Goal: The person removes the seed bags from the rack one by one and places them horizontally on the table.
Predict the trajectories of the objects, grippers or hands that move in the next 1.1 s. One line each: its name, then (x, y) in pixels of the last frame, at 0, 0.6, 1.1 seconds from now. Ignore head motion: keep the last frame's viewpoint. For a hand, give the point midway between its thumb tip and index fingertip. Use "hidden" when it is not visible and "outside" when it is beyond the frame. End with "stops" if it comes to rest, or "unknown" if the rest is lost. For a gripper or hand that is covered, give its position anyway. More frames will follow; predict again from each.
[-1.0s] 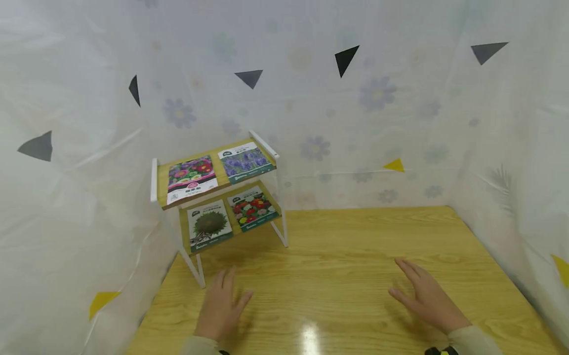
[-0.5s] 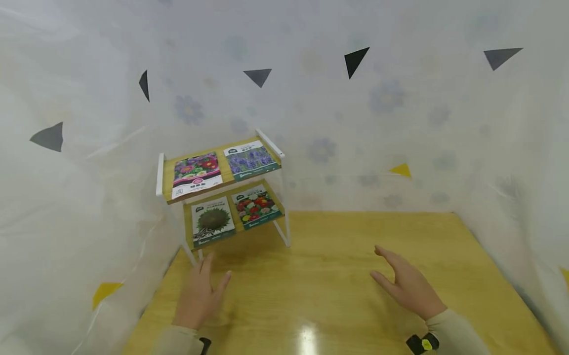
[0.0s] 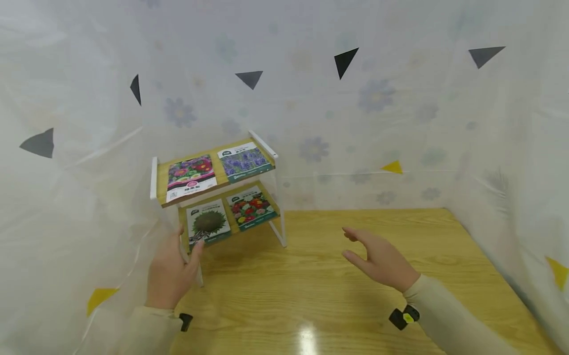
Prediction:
left hand: (194, 234) (173, 202) (176, 183)
right hand: (345, 242) (284, 212) (235, 192)

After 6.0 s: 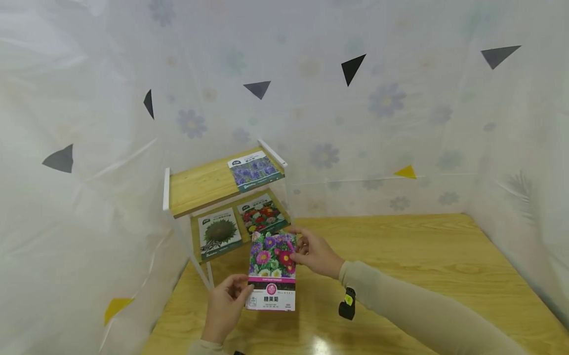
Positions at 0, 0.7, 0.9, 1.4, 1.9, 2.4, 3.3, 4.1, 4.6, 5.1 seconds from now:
pink aster flower seed bag: (272, 271) (275, 287) (276, 293) (273, 302) (273, 304) stops
left hand: (253, 282) (260, 297) (260, 303) (258, 311) (258, 313) (257, 314) (257, 316) (258, 317) (250, 307) (247, 286)
right hand: (291, 243) (292, 263) (292, 269) (291, 280) (291, 282) (291, 282) (289, 283) (290, 280) (298, 261) (300, 230)

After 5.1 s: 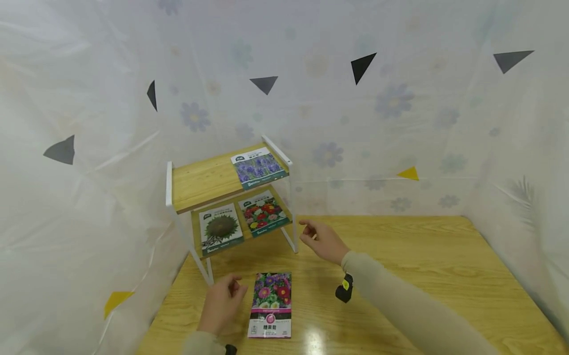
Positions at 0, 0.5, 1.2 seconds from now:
left hand: (248, 282) (250, 261) (244, 200)
right hand: (302, 229) (302, 204) (293, 179)

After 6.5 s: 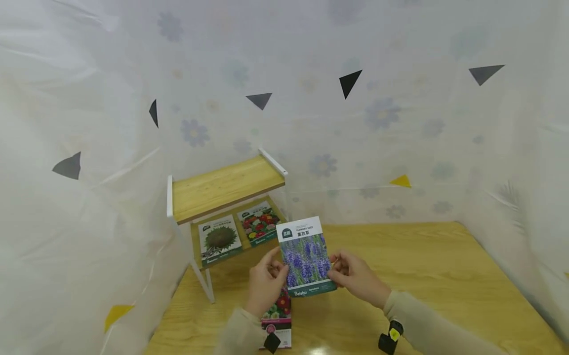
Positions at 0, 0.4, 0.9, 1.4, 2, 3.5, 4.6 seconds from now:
lavender seed bag: (306, 256) (315, 271) (321, 286) (322, 299) (320, 305) (318, 314) (318, 315)
left hand: (288, 256) (297, 271) (303, 286) (307, 299) (310, 311) (316, 332) (316, 335)
right hand: (330, 269) (337, 273) (340, 272) (339, 284) (337, 294) (334, 305) (334, 306)

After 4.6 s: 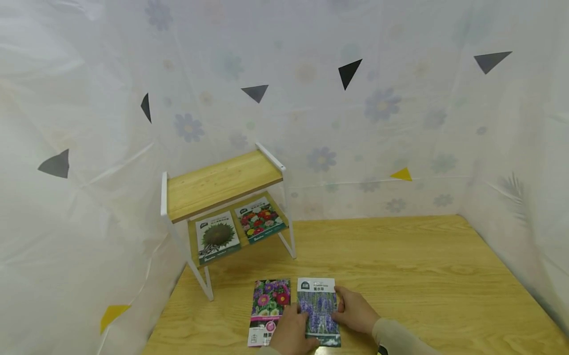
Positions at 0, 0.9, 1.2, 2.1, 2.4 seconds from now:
left hand: (316, 331) (301, 307) (290, 295) (229, 228) (225, 221)
right hand: (335, 302) (333, 292) (326, 287) (279, 261) (264, 245)

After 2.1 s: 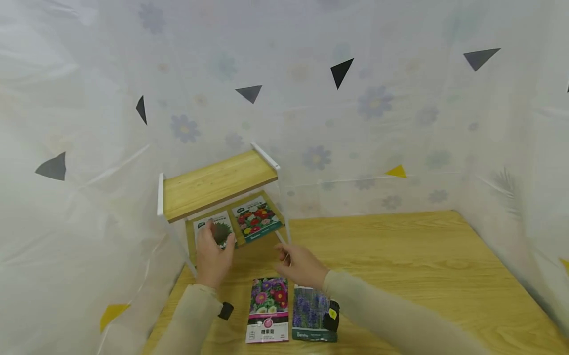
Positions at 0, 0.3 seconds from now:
right hand: (275, 258) (259, 243)

